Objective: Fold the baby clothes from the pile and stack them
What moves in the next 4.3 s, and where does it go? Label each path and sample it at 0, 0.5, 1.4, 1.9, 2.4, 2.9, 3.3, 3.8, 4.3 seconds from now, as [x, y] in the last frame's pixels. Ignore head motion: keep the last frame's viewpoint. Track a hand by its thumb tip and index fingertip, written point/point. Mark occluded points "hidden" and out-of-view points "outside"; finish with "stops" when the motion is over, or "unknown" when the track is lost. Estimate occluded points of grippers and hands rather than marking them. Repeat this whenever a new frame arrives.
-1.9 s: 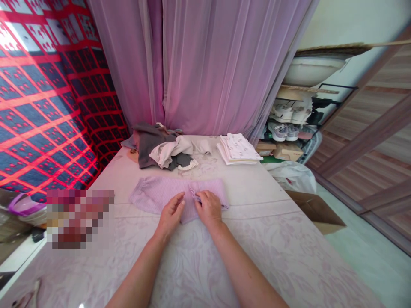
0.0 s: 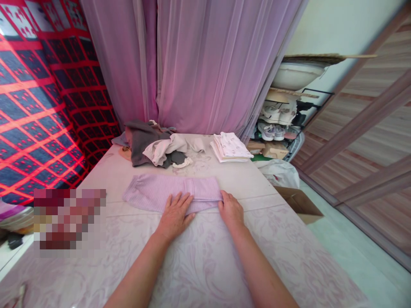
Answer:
lilac baby pants: [173, 190] [174, 190] [166, 192] [160, 189] [156, 192] [171, 188] [196, 190] stops
left hand: [194, 214]/[194, 196] [194, 215]/[195, 197] [193, 181]/[195, 182] [148, 178]/[150, 178] [135, 186]/[131, 182] [157, 179]/[154, 178] [181, 179]/[178, 176] [172, 183]/[169, 179] [173, 186]/[172, 182]
right hand: [222, 201]/[221, 192] [223, 201]/[221, 193] [200, 191]/[197, 186] [201, 195]/[197, 195] [180, 200]/[181, 194] [187, 198]/[189, 178] [214, 200]/[213, 188] [218, 208]/[207, 197] [217, 210]/[204, 199]

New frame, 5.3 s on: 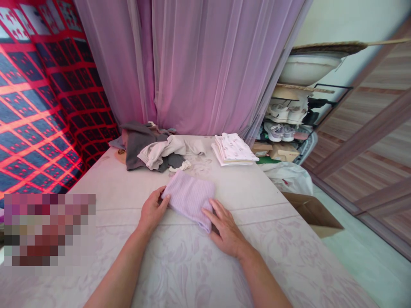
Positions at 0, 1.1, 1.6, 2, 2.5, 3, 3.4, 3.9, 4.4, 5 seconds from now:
lilac baby pants: [191, 198] [186, 182] [198, 203] [199, 201] [202, 198] [240, 116] [237, 142] stops
right hand: [213, 227]/[202, 210] [202, 169]/[200, 170] [219, 186]/[215, 190] [216, 197]/[215, 197] [220, 185]/[217, 184] [250, 119]/[250, 114] [237, 153]/[239, 149] [233, 153]/[232, 155] [226, 162]/[222, 169] [213, 186]/[213, 187]

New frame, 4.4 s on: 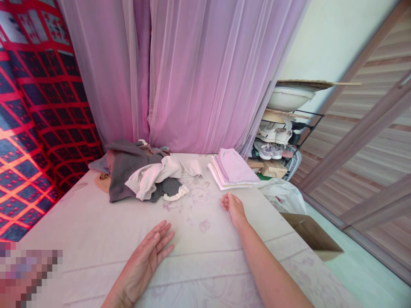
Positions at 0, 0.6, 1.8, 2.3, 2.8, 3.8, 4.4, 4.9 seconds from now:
white ribbed baby pants: [162, 171] [162, 171] [162, 171] [162, 171] [182, 197] [200, 208] [203, 216] [213, 247]
left hand: [159, 230]/[166, 222] [159, 231]/[166, 221] [143, 230]/[149, 220] [151, 215]/[148, 200] [201, 273]/[207, 258] [202, 250]/[190, 228] [202, 255]/[216, 250] [189, 256]/[192, 251]
right hand: [228, 187]/[224, 195] [216, 218]/[215, 218] [209, 242]/[205, 242] [209, 243]/[205, 244] [220, 237]/[214, 231] [214, 272]/[214, 246] [238, 275]/[230, 279] [254, 256]/[251, 246]

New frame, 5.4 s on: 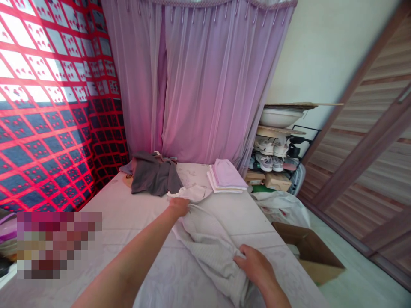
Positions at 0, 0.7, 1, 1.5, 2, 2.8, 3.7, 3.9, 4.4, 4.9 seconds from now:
white ribbed baby pants: [204, 233] [184, 216] [184, 220] [182, 223] [192, 213] [188, 214] [192, 219] [193, 220] [194, 222] [193, 223]
left hand: [189, 208]/[189, 205] [150, 198]/[144, 202] [145, 190]/[143, 193] [147, 210]/[146, 209] [140, 184]/[140, 186] [129, 213]/[124, 211] [127, 213]/[123, 219] [116, 213]/[114, 216] [162, 230]/[164, 224] [174, 244]/[174, 226]
right hand: [237, 254]/[239, 259] [240, 235]/[230, 232] [242, 241]/[233, 241] [214, 208]/[216, 204] [238, 200]/[237, 197] [232, 222]/[238, 227] [248, 225]/[253, 223] [250, 227]/[256, 224] [206, 206]/[207, 202] [199, 202]/[201, 199]

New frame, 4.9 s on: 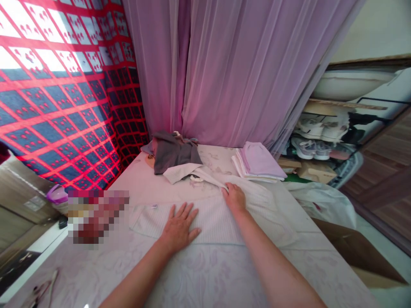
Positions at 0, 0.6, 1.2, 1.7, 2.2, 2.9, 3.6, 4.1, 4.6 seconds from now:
left hand: [200, 230]/[198, 211] [173, 225]/[173, 208] [154, 206]/[153, 202] [159, 199]/[158, 198] [162, 199]/[165, 192] [177, 215]/[175, 201] [177, 214]/[176, 201] [177, 216]/[177, 203] [142, 210]/[138, 205]
right hand: [225, 189]/[227, 185] [220, 213]/[223, 202] [276, 210]/[277, 205] [266, 196]/[268, 194] [261, 202]/[262, 191] [287, 231]/[291, 227] [283, 228]/[288, 213] [251, 227]/[251, 215] [252, 227]/[252, 216]

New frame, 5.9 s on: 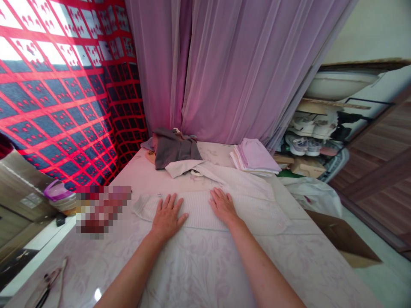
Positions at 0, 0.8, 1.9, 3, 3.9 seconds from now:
right hand: [211, 199]/[210, 191] [195, 202]/[195, 191] [248, 189]/[246, 189] [249, 187]/[250, 178] [283, 210]/[282, 211]

